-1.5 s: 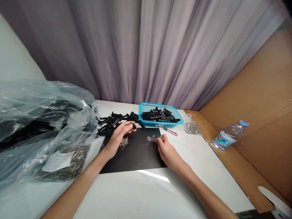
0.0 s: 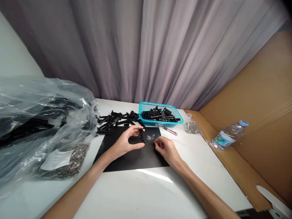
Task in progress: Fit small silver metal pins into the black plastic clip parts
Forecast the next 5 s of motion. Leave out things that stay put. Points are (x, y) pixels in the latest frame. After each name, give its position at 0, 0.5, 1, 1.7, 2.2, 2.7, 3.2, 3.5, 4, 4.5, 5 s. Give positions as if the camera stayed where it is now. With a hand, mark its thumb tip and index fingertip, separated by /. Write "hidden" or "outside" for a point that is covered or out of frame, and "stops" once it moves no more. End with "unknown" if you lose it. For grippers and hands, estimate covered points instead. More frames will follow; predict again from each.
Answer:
black plastic clip: (142, 136) (143, 139) (145, 140) (149, 144) (151, 145) (150, 144) (152, 146) stops
left hand: (145, 144)/(143, 128) (146, 147)/(145, 131) (146, 149)/(149, 131) (152, 155)/(152, 135) (153, 157)/(154, 136) (154, 148)/(155, 137) (155, 149)/(156, 138) (154, 148)/(156, 139) (155, 149)/(156, 139) stops
right hand: (157, 144)/(155, 145) (157, 145)/(154, 142) (156, 141)/(153, 141) (157, 141)/(153, 139) (157, 141)/(157, 139) (157, 140)/(156, 141) stops

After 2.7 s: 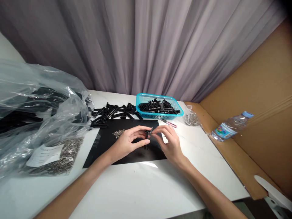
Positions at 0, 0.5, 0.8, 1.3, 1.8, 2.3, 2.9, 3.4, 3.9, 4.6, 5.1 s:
black plastic clip: (147, 137) (148, 139) (148, 139) (149, 138) (149, 138) (150, 140) (149, 140) (150, 141) stops

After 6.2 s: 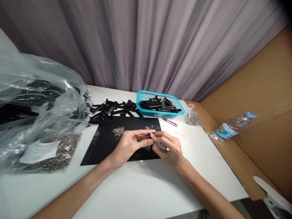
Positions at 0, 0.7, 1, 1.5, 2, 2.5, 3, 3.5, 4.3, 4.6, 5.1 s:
black plastic clip: (151, 144) (148, 139) (148, 142) (147, 142) (147, 142) (142, 133) (115, 110) (116, 114) (124, 117) stops
thin silver metal tool: hidden (162, 135) (158, 132) (156, 133) (155, 133) (163, 126) (127, 141) (127, 142) (134, 137) stops
left hand: (155, 140)/(155, 130) (152, 136)/(151, 129) (152, 136)/(150, 131) (151, 137)/(150, 133) (152, 137)/(151, 132) (145, 127)/(144, 124) (126, 115)/(116, 105) (126, 117)/(116, 107) (133, 124)/(125, 112) stops
right hand: (154, 140)/(150, 141) (165, 126)/(158, 137) (153, 132)/(152, 132) (151, 132)/(149, 133) (150, 133)/(148, 134) (161, 124)/(157, 131) (127, 143)/(121, 135) (125, 138)/(121, 139) (132, 138)/(127, 139) stops

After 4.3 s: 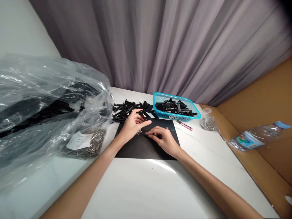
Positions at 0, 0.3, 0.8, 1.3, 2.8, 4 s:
black plastic clip: (143, 115) (143, 115) (143, 115) (155, 126) (160, 129) (161, 133)
thin silver metal tool: (151, 134) (154, 133) (152, 133) (168, 131) (169, 135) (169, 139)
left hand: (152, 122)/(144, 111) (152, 122)/(144, 110) (152, 122)/(144, 111) (159, 135)/(159, 118) (160, 136)/(164, 120) (157, 138)/(166, 124)
right hand: (150, 135)/(145, 135) (150, 133)/(147, 133) (150, 133)/(147, 134) (165, 131)/(163, 132) (164, 136)/(163, 137) (163, 142)/(163, 143)

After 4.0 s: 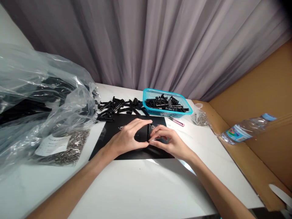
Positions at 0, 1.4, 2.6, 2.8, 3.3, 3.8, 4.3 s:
black plastic clip: (148, 133) (147, 128) (147, 129) (147, 129) (183, 99) hidden hidden
thin silver metal tool: (156, 139) (156, 134) (173, 125) (158, 136) (187, 107) (152, 127) (142, 143)
left hand: (145, 138)/(153, 123) (150, 138)/(150, 121) (151, 140)/(149, 120) (149, 137)/(149, 122) (134, 120)/(131, 114) (118, 114)/(118, 111) (119, 115)/(121, 117)
right hand: (150, 143)/(151, 143) (160, 130)/(157, 133) (171, 120)/(164, 129) (150, 133)/(149, 137) (180, 104)/(180, 106) (153, 129)/(148, 127) (142, 138)/(140, 139)

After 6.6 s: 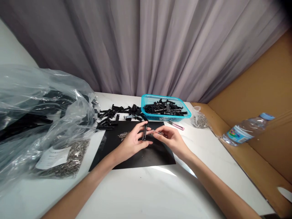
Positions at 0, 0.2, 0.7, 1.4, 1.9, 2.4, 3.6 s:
thin silver metal tool: (158, 133) (159, 132) (158, 136) (158, 142) (157, 140) (157, 143) hidden
black plastic clip: (145, 132) (146, 132) (148, 134) (148, 134) (147, 135) (148, 137) (149, 143)
left hand: (151, 142)/(149, 123) (152, 142)/(149, 123) (152, 143)/(150, 124) (150, 142)/(151, 123) (147, 141)/(152, 125) (148, 143)/(154, 126) (149, 146)/(154, 133)
right hand: (154, 135)/(154, 134) (154, 134)/(155, 134) (153, 139)/(154, 138) (156, 141)/(151, 143) (152, 142)/(150, 144) (152, 145)/(150, 148) (149, 152)/(153, 151)

